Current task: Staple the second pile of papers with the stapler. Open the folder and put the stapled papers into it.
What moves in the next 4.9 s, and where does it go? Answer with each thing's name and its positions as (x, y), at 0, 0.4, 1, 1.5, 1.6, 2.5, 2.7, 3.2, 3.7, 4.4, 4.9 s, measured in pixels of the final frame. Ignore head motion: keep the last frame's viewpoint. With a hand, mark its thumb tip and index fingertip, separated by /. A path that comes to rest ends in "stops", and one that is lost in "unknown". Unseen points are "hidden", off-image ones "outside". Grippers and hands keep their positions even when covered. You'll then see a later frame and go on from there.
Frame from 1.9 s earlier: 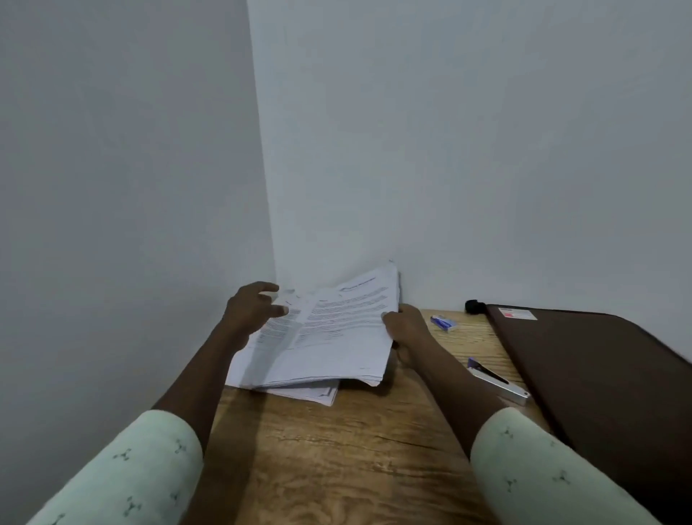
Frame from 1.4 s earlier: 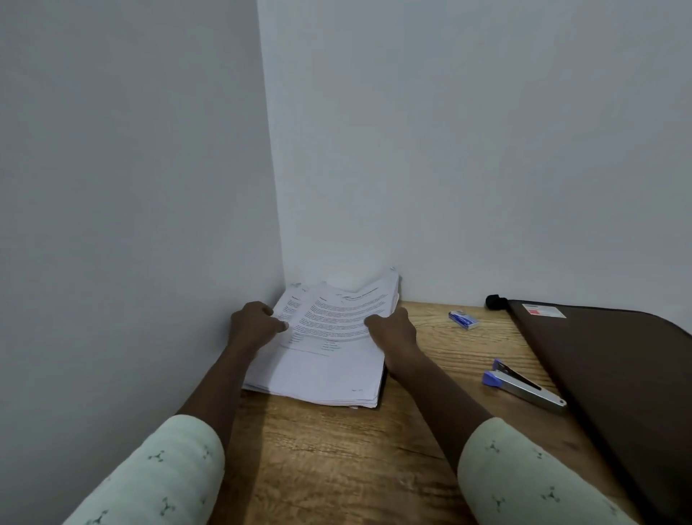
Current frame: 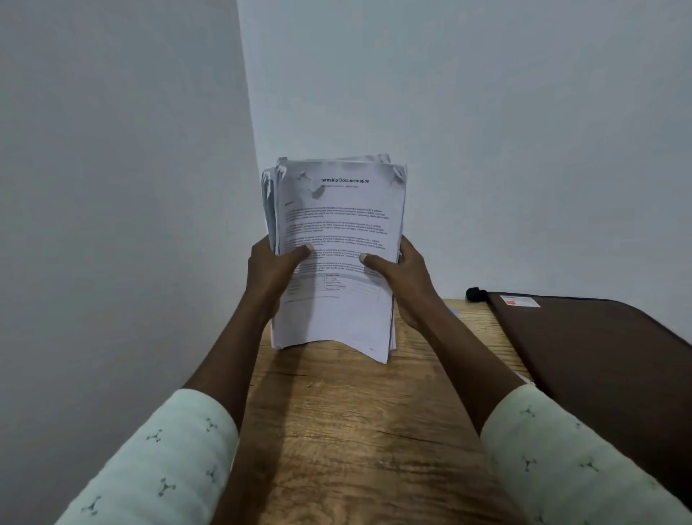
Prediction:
stack of printed papers: (335, 258) (305, 293) (288, 341) stops
silver and blue stapler: (526, 380) (526, 380) (495, 373) (492, 341) (474, 321) (455, 305) stops
brown and black zip folder: (600, 373) (600, 373) (600, 373) (600, 373) (600, 373) (642, 390) (668, 398) outside outside (681, 502) (672, 489)
left hand: (315, 246)/(303, 234) (276, 283)/(256, 277) (297, 300)/(292, 278) (346, 306)/(346, 297) (347, 307)/(348, 299) (466, 340)/(461, 323) (532, 374)/(522, 359) (511, 379)/(496, 365) (424, 371)/(425, 364) stops
right hand: (361, 255)/(370, 238) (338, 305)/(351, 291) (447, 365)/(470, 346) (478, 328)/(489, 316) (473, 313)/(482, 308) (659, 340)/(684, 340) (691, 369)/outside outside (446, 425)/(457, 427) (439, 444)/(411, 427) (432, 438)/(410, 426)

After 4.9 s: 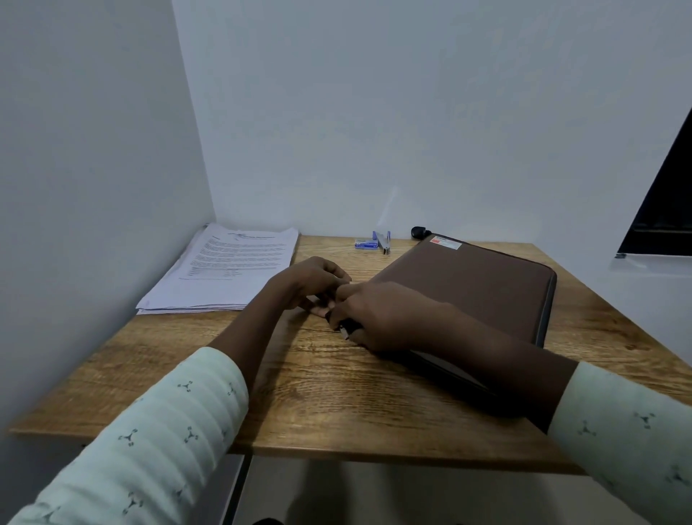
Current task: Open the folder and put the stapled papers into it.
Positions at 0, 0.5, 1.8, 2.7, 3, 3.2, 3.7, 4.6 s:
brown and black zip folder: (456, 301) (458, 301) (463, 309) (473, 306) (475, 305) (483, 299) (443, 305) (455, 305)
left hand: (344, 283)/(348, 285) (344, 291)/(354, 285) (339, 335)/(369, 313) (371, 341)/(390, 313) (384, 334)/(389, 318) (390, 317)/(397, 309) (328, 313)/(345, 307) (469, 385)/(478, 363)
right hand: (340, 326)/(325, 322) (352, 337)/(324, 323) (343, 330)/(334, 325) (399, 344)/(401, 352) (387, 340)/(389, 344) (412, 327)/(414, 333) (468, 382)/(478, 388) (524, 367)/(523, 357)

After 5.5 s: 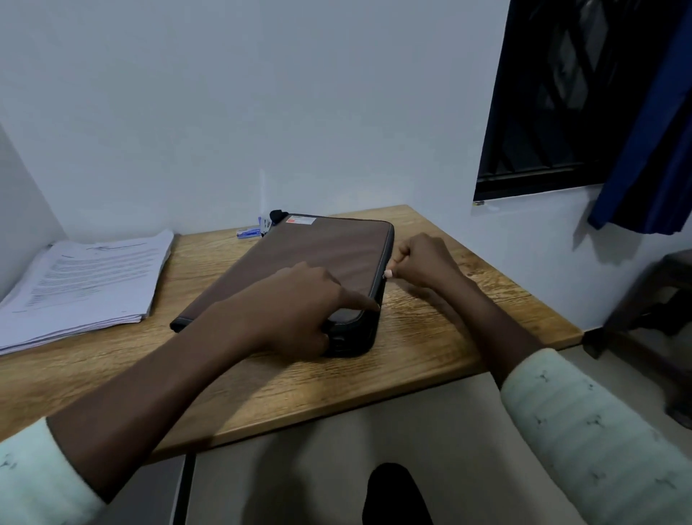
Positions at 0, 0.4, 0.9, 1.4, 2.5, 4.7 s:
brown and black zip folder: (303, 271) (301, 292) (288, 287) (293, 288) (280, 301) (318, 299)
left hand: (328, 330)/(386, 295) (349, 307)/(338, 288) (378, 294)/(350, 271) (377, 282)/(364, 264) (424, 287)/(418, 265) (385, 189)/(392, 149)
right hand: (386, 275)/(394, 273) (380, 272)/(384, 271) (379, 270)/(385, 268) (394, 271)/(405, 267) (437, 269)/(439, 268) (408, 137)/(404, 153)

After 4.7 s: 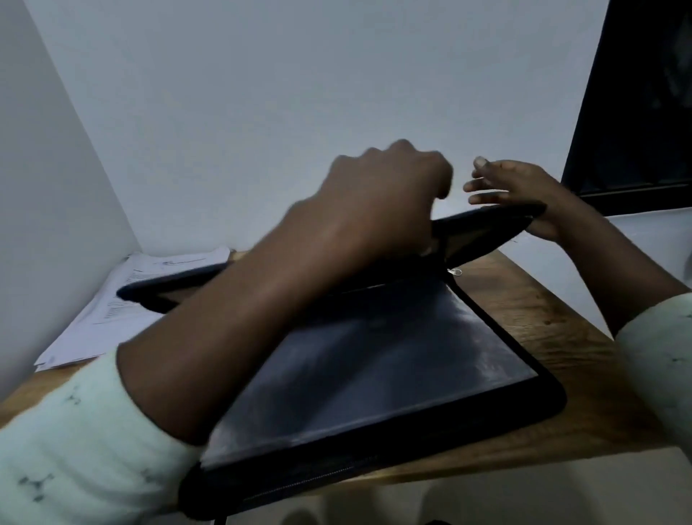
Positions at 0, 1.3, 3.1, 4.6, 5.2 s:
brown and black zip folder: (362, 341) (363, 327) (367, 340) (380, 332) (374, 295)
left hand: (445, 230)/(456, 181) (256, 290)/(237, 267) (245, 291)/(255, 267) (282, 306)/(282, 290) (281, 246)/(278, 221)
right hand: (476, 160)/(470, 177) (419, 241)/(429, 246) (442, 303)/(439, 283) (389, 277)/(401, 280) (416, 225)/(442, 242)

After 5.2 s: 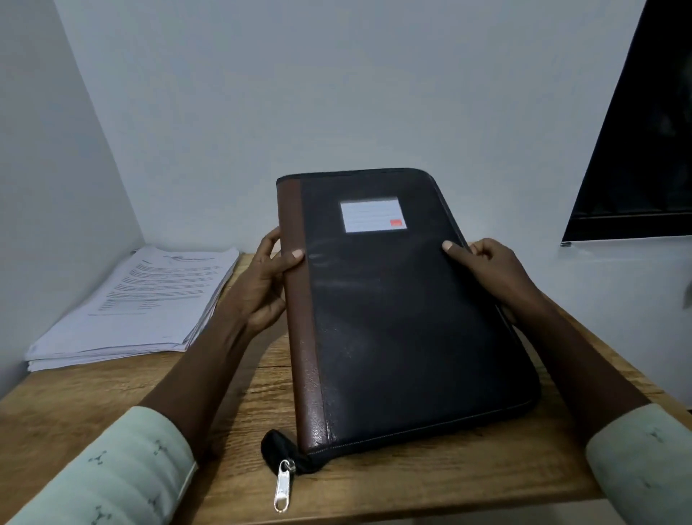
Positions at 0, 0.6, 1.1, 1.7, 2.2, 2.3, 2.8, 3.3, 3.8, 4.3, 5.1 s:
brown and black zip folder: (395, 308) (394, 300) (416, 347) (419, 326) (300, 347) (303, 346) (369, 353) (388, 360) (387, 354) stops
left hand: (304, 253)/(300, 227) (305, 243)/(302, 218) (328, 287)/(329, 289) (295, 220)/(294, 230) (181, 204)/(173, 177) (144, 236)/(152, 201) (196, 310)/(179, 301) (235, 325)/(211, 311) (167, 265)/(150, 274) (161, 276)/(154, 268) (122, 281)/(126, 269)
right hand: (443, 241)/(469, 259) (450, 237)/(472, 250) (447, 278)/(479, 290) (454, 176)/(439, 198) (245, 237)/(232, 224) (266, 262)/(264, 244) (364, 297)/(385, 294) (303, 338)/(303, 306) (287, 301)/(300, 294) (232, 259)/(244, 269) (203, 265)/(210, 264)

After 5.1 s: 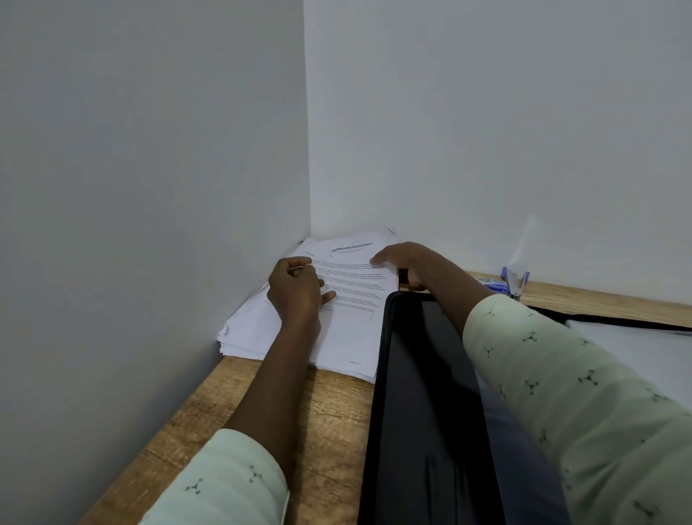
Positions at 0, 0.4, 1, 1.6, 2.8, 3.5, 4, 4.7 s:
stack of printed papers: (324, 305) (342, 260) (473, 129) (548, 437) (496, 425) (460, 421) (409, 388) (381, 386)
brown and black zip folder: (541, 422) (541, 422) (541, 422) (541, 422) (541, 422) (516, 449) (466, 432) (486, 438)
left hand: (304, 273)/(309, 261) (299, 239)/(301, 226) (308, 194)/(306, 200) (468, 346)/(451, 334) (541, 333)/(515, 290) (529, 354)/(497, 301) (495, 331)/(460, 296) (361, 279)/(345, 275)
right hand: (372, 268)/(374, 267) (387, 226)/(389, 214) (537, 70)/(536, 39) (579, 340)/(595, 349) outside outside (689, 347)/outside (472, 300)/(496, 315)

